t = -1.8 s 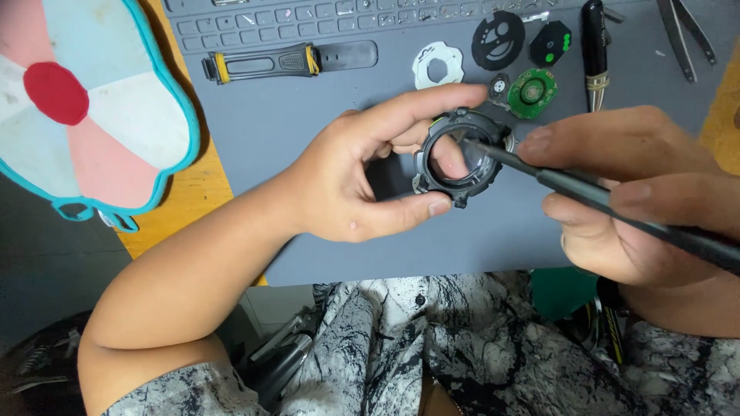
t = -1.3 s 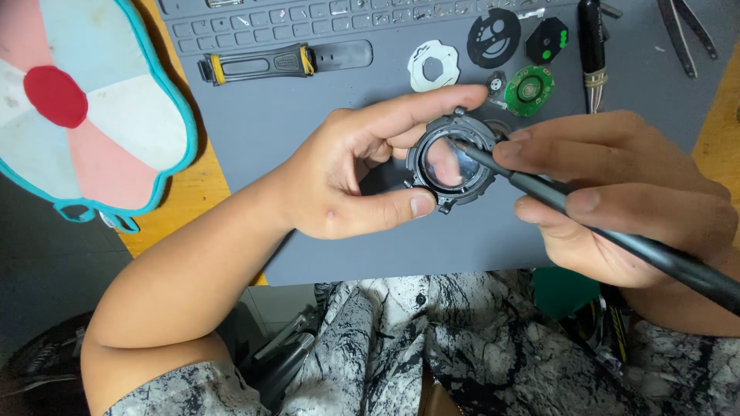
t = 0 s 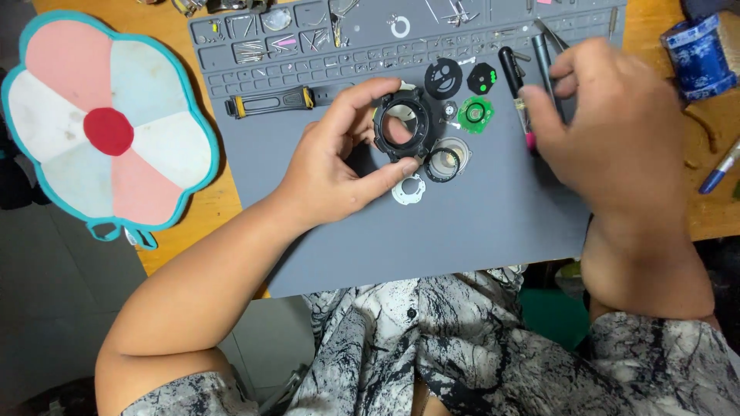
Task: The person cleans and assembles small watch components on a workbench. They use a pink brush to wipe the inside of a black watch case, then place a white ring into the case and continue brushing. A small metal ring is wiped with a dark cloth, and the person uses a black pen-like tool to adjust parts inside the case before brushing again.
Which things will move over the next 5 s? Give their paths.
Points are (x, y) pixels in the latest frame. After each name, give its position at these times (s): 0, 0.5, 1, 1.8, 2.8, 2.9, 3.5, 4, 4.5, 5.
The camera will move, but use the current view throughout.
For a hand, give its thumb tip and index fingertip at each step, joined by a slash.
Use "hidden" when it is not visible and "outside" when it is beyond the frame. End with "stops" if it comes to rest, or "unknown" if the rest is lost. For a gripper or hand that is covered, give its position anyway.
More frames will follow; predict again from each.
black watch case: (404, 126) (416, 143) (416, 140) (417, 147) (426, 152) (422, 147) (415, 145) (414, 142) (411, 139) (421, 157)
black pen-like tool: (548, 79) (530, 71) stops
pink brush with black handle: (518, 98) (481, 137) (494, 139) (479, 157) (490, 145) (485, 152) (467, 183) (464, 184) (447, 188) (445, 194)
left hand: (411, 166)/(393, 88) (421, 182)/(415, 104) (415, 177)/(414, 101) (420, 180)/(417, 115) (423, 190)/(420, 113) (421, 186)/(413, 108) (417, 185)/(405, 107) (421, 181)/(404, 107) (416, 176)/(402, 105) (420, 185)/(421, 131)
right hand: (528, 93)/(561, 82) (466, 147)/(485, 121) (468, 146)/(489, 130) (455, 169)/(471, 141) (467, 147)/(494, 130) (462, 155)/(496, 139) (437, 193)/(448, 168) (444, 192)/(438, 171) (430, 186)/(425, 166) (412, 197)/(434, 170)

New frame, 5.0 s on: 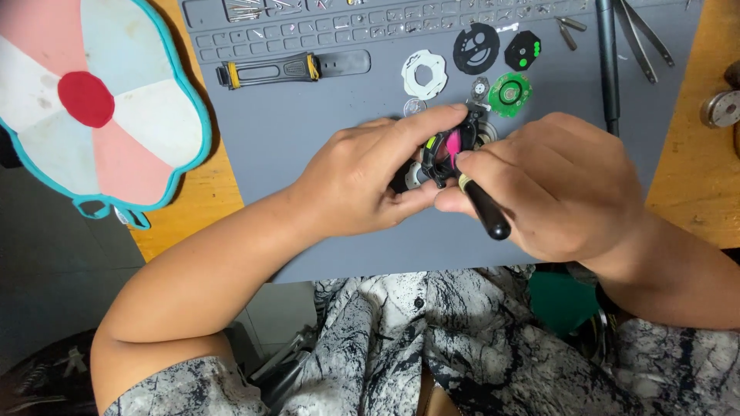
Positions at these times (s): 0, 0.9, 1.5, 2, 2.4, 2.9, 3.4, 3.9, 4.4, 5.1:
black watch case: (450, 148) (458, 158) (461, 166) (466, 166) (466, 164) (459, 157) (456, 151) (454, 146) (438, 135) (442, 139)
pink brush with black handle: (472, 188) (553, 138) (555, 145) (549, 150) (549, 153) (547, 157) (551, 151) (546, 147) (510, 173) (491, 185)
left hand: (445, 180)/(453, 117) (457, 200)/(456, 127) (451, 203)/(470, 130) (451, 207)/(478, 124) (454, 207)/(472, 129) (453, 204)/(448, 124) (459, 199)/(426, 126) (460, 204)/(422, 122) (451, 195)/(409, 112) (452, 188)/(406, 113)
right hand: (435, 195)/(465, 166) (499, 148)/(523, 143) (523, 161)/(562, 126) (503, 167)/(544, 131) (506, 170)/(554, 133) (505, 169)/(554, 136) (507, 151)/(527, 149) (530, 148)/(552, 138) (494, 189)/(521, 152) (456, 201)/(502, 175)

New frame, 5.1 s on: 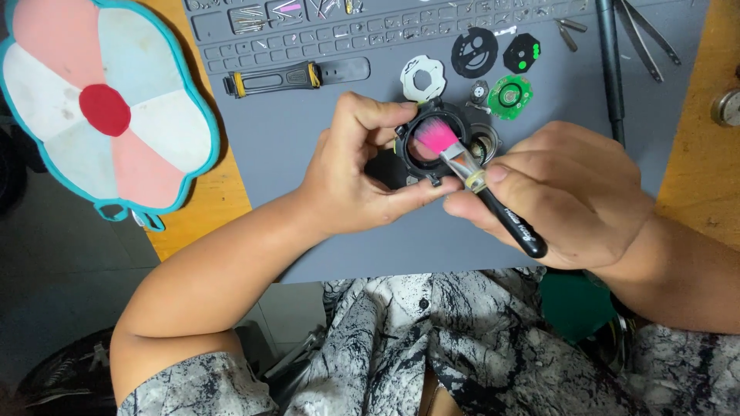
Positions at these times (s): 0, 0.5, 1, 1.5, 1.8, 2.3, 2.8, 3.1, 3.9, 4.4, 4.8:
black watch case: (432, 142) (430, 139) (441, 133) (441, 128) (415, 100) (407, 91) (409, 88) (408, 93) (419, 121) stops
pink brush with black handle: (480, 187) (481, 197) (510, 162) (588, 148) (689, 91) (582, 86) stops
thin black ring: (474, 150) (474, 150) (474, 150) (474, 150) (474, 150) (474, 150) (474, 150) (446, 149) (443, 152) (445, 153) (451, 131)
left hand: (444, 189)/(396, 117) (445, 181)/(404, 128) (443, 175)/(427, 87) (441, 175)/(436, 90) (423, 147)/(395, 59) (414, 141)/(384, 45) (416, 140)/(388, 40) (418, 147)/(389, 51) (419, 165)/(402, 88) (408, 166)/(412, 66) (409, 163)/(409, 65)
right hand: (447, 203)/(488, 177) (444, 208)/(495, 185) (493, 179)/(514, 142) (556, 163)/(564, 137) (656, 102)/(658, 74) (518, 157)/(540, 107) (461, 178)/(458, 135) (468, 173)/(460, 138) (470, 168)/(469, 152) (454, 169)/(466, 153) (477, 147)/(478, 143)

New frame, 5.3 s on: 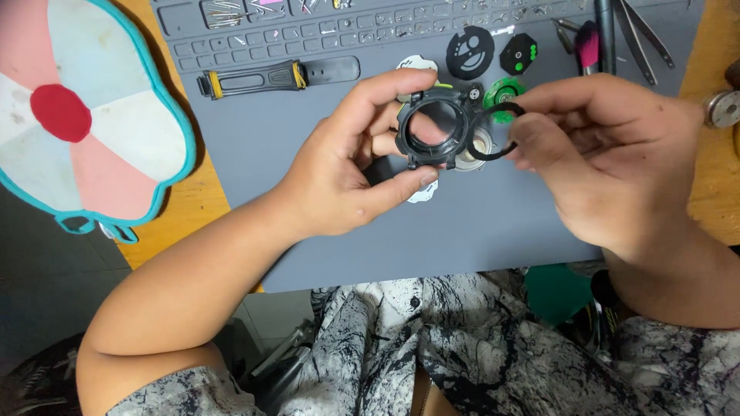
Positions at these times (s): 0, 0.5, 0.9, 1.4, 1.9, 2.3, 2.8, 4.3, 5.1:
black watch case: (434, 127) (442, 128) (447, 144) (447, 142) (445, 140) (446, 140) (446, 140) (423, 145) (423, 145)
pink brush with black handle: (587, 51) (587, 51) (587, 51) (587, 51) (587, 51) (587, 51) (587, 51) (608, 86) (528, 91)
thin black ring: (495, 131) (470, 137) (456, 142) (450, 142) (449, 142) (450, 141) (449, 141) (551, 16) (539, 30)
left hand: (428, 174)/(427, 79) (430, 184)/(436, 85) (432, 185)/(445, 98) (435, 186)/(445, 98) (434, 185)/(447, 96) (435, 184)/(448, 98) (434, 185)/(447, 94) (562, 59)/outside (538, 64)/outside
right hand: (516, 120)/(521, 107) (492, 132)/(504, 126) (484, 143)/(486, 127) (477, 145)/(476, 130) (477, 141)/(475, 132) (478, 142)/(477, 132) (480, 140)/(478, 131) (583, 92)/(622, 62) (546, 95)/(538, 57)

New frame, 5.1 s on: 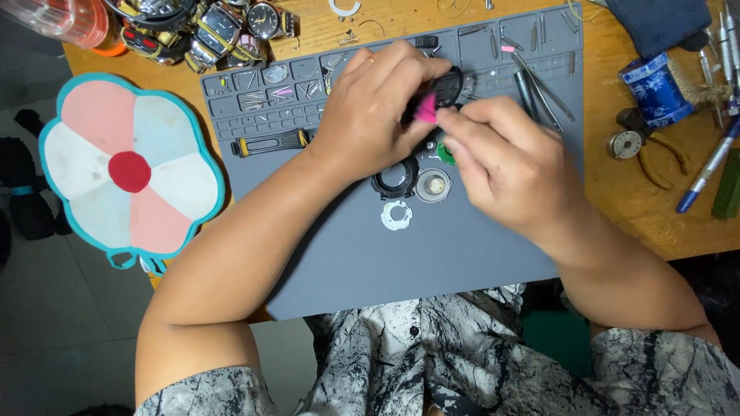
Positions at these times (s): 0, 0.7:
pink brush with black handle: (445, 125) (504, 98)
thin black ring: (444, 89) (442, 62)
left hand: (449, 109)/(444, 71) (441, 96)/(438, 29)
right hand: (462, 128)/(450, 105) (512, 95)/(493, 73)

